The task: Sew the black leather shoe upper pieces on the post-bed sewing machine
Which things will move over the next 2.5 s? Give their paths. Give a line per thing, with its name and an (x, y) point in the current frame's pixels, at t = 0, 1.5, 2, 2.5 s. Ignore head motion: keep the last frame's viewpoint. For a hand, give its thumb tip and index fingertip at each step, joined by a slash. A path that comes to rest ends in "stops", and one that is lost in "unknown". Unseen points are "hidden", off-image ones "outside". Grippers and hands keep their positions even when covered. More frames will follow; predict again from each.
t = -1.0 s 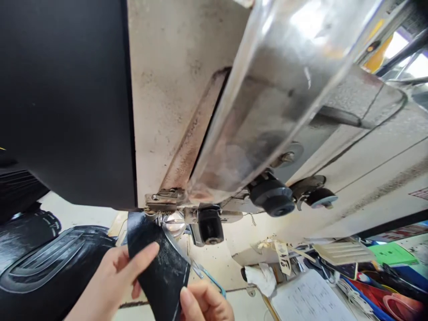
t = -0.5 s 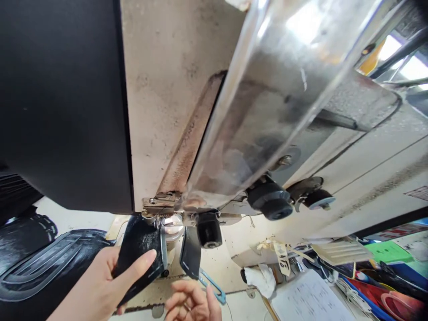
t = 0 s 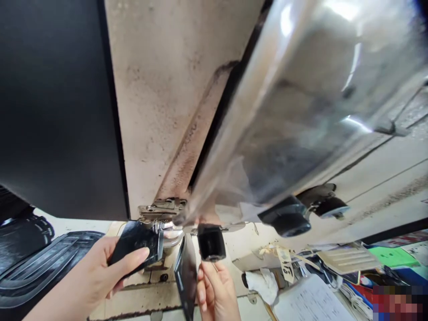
black leather shoe upper: (140, 250) hidden (88, 249) (88, 249)

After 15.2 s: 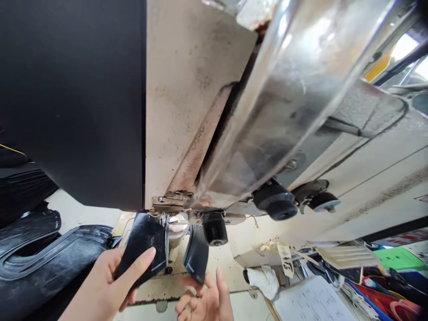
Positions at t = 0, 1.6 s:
black leather shoe upper: (146, 254) outside
left hand: (159, 247)/(128, 282) (81, 262)/(80, 229)

